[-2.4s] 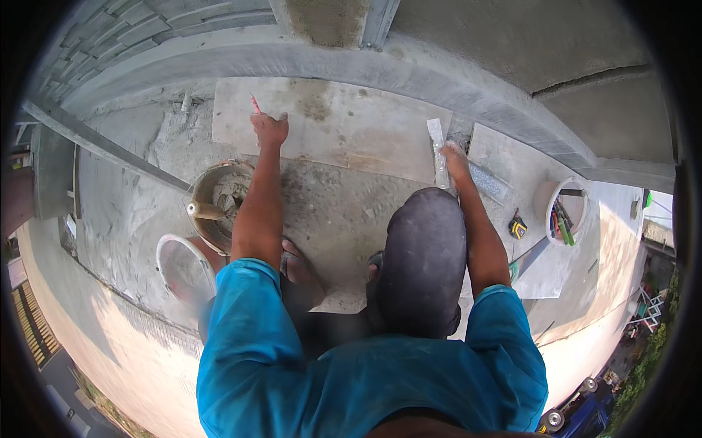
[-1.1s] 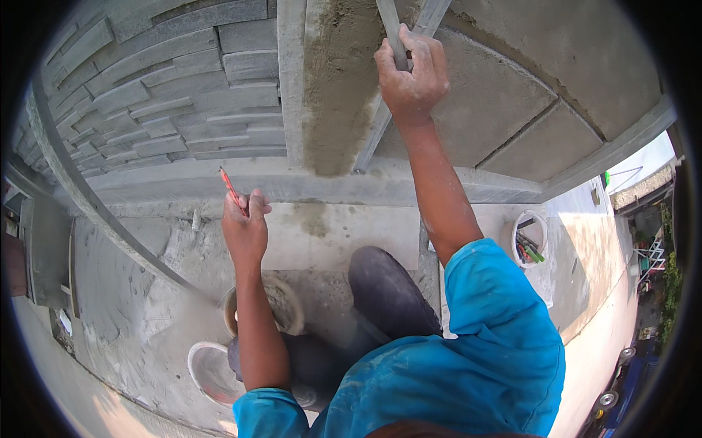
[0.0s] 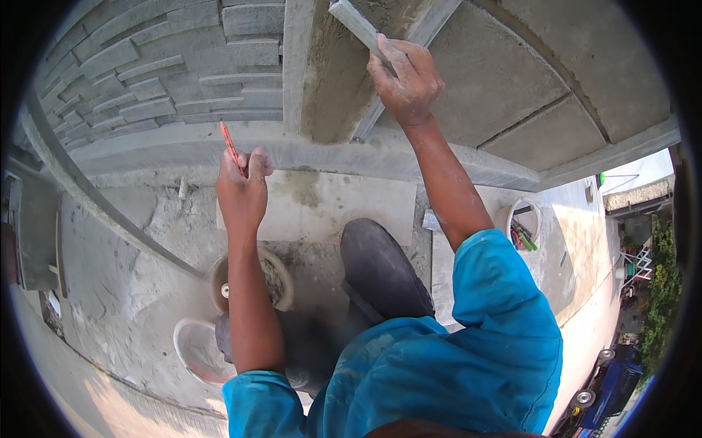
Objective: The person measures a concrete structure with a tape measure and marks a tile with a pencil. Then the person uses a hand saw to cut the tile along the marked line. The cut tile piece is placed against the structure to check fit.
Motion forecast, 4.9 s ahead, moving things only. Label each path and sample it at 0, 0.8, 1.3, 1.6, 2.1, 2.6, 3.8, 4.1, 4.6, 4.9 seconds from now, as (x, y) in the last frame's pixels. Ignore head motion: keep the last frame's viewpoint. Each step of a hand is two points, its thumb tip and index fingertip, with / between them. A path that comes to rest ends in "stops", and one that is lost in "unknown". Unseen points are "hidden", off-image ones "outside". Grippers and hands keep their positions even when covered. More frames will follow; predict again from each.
red pencil: (231, 148) (226, 149) (227, 149) (219, 150) (220, 153) (229, 146) (226, 156) (215, 157) (221, 157) (222, 162)
short aluminium straightedge: (367, 35) (358, 44) (343, 62) (369, 56) (369, 69) (330, 91) (323, 120) (323, 116) (323, 136) (323, 137)
right hand: (379, 54)/(380, 40) (359, 50)/(356, 39) (351, 74)/(346, 66) (356, 37)/(356, 26) (355, 64)/(353, 59) (344, 104)/(338, 99) (332, 131)/(328, 127) (328, 129)/(325, 125) (329, 143)/(323, 139) (332, 144)/(325, 138)

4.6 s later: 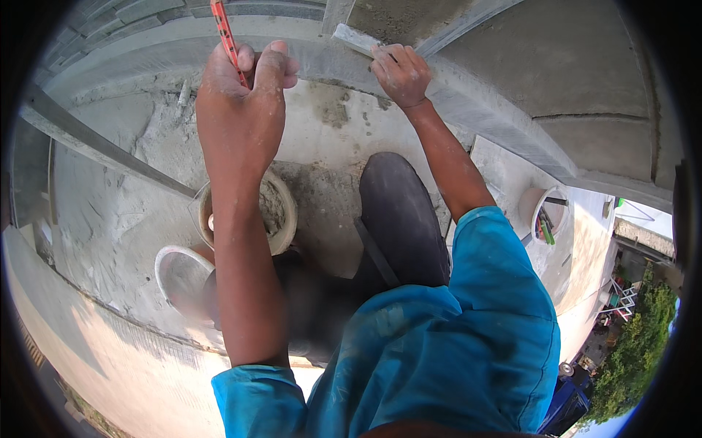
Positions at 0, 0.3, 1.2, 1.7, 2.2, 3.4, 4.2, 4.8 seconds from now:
red pencil: (227, 38) (227, 44) (244, 54) (262, 60) (270, 50) (283, 47) (272, 53) outside
short aluminium straightedge: (373, 47) (373, 48) (357, 66) (350, 68) (354, 53) (362, 49) (347, 59) outside
left hand: (276, 45)/(258, 69) (276, 47)/(258, 72) (289, 56)/(270, 71) (309, 58)/(289, 68) (307, 50)/(294, 53) (324, 42)/(311, 48) (315, 51)/(297, 57) outside
right hand: (379, 57)/(374, 50) (382, 60)/(376, 50) (366, 84)/(369, 77) (369, 97)/(391, 91) (367, 69)/(363, 70) (384, 51)/(379, 60) (370, 62)/(362, 70) (446, 6)/(420, 10)

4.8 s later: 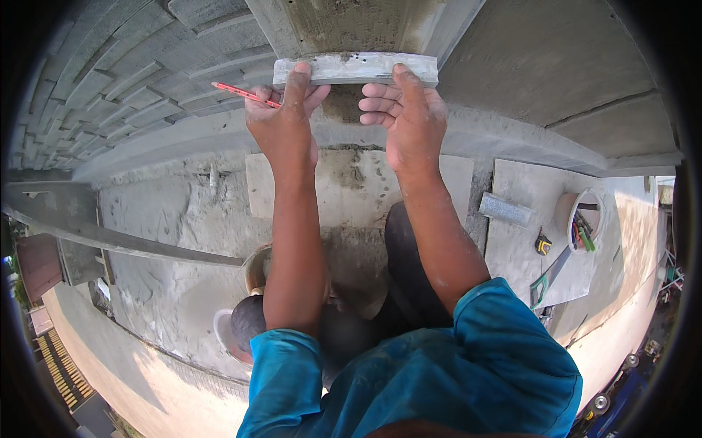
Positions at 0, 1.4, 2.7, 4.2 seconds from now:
red pencil: (244, 94) outside hidden outside
short aluminium straightedge: (355, 70) outside hidden hidden
left hand: (305, 69)/(275, 86) outside unknown
right hand: (399, 67)/(382, 76) outside unknown

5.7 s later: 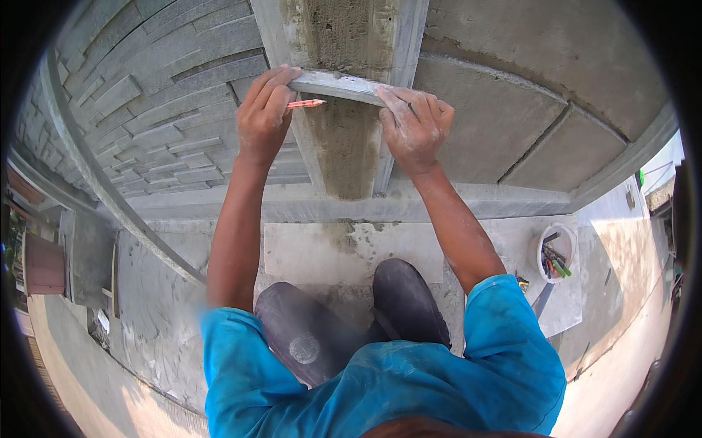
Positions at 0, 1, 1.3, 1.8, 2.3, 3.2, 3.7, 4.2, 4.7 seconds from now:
red pencil: (305, 104) hidden outside outside hidden hidden hidden hidden hidden
short aluminium straightedge: (340, 87) hidden outside hidden hidden hidden hidden hidden hidden

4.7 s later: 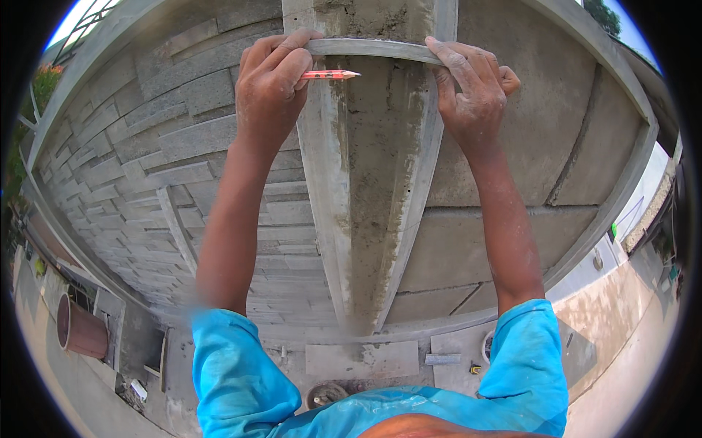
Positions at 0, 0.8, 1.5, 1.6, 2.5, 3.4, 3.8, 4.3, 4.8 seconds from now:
red pencil: (327, 74) outside (315, 53) (339, 121) (304, 292) (310, 337) (318, 342) (312, 356) (458, 391)
short aluminium straightedge: (371, 48) hidden hidden (374, 81) (367, 262) (339, 329) (346, 346) (352, 359) (352, 359)
left hand: (307, 62)/(299, 70) outside/(302, 0) (310, 50)/(298, 56) (312, 108)/(307, 115) (330, 275)/(313, 290) (343, 338)/(333, 332) (331, 351)/(322, 350) (326, 367)/(318, 371) (466, 387)/(460, 393)
right hand: (438, 65)/(428, 43) (456, 6)/outside (447, 56)/(440, 38) (438, 103)/(430, 84) (410, 270)/(403, 262) (366, 336)/(364, 343) (429, 408)/(430, 408) (476, 431)/(469, 435) (496, 420)/(502, 408)

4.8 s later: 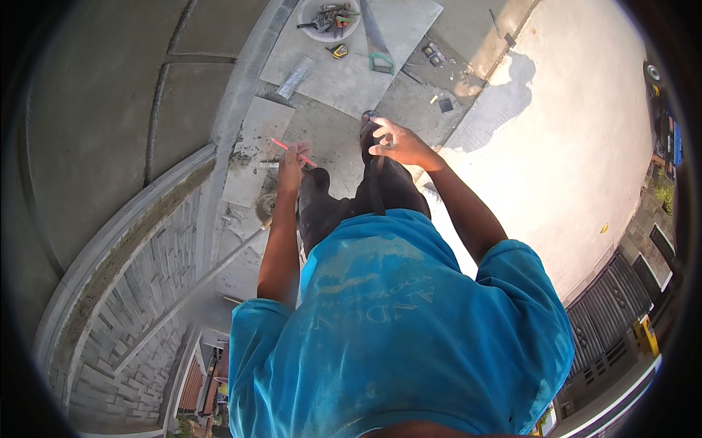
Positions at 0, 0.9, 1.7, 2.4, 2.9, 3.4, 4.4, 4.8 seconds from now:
red pencil: (292, 151) (375, 126) (318, 93) (322, 77) (340, 62) (356, 45) (327, 61) (316, 79)
narrow speckled grey strip: (296, 77) (296, 77) (305, 70) (310, 49) stops
long mortar-stained beige tile: (256, 151) (256, 151) (256, 151) (256, 149) (278, 124) (299, 101) (291, 109) (291, 109)
yellow and black tape measure: (339, 50) (339, 50) (339, 50) (339, 50) (339, 50) (339, 50) (317, 78) (309, 103)
left hand: (289, 144)/(303, 142) (309, 158)/(307, 156) (302, 90)/(291, 69) (286, 123)/(281, 105) (307, 108)/(305, 96) (327, 77)/(327, 67) (310, 76)/(318, 73) (313, 98)/(320, 97)
right hand: (372, 149)/(378, 115) (370, 137)/(378, 136) (327, 92)/(327, 90) (327, 84)/(332, 80) (343, 70)/(348, 66) (357, 56)/(358, 48) (322, 77)/(329, 71) (316, 96)/(320, 93)

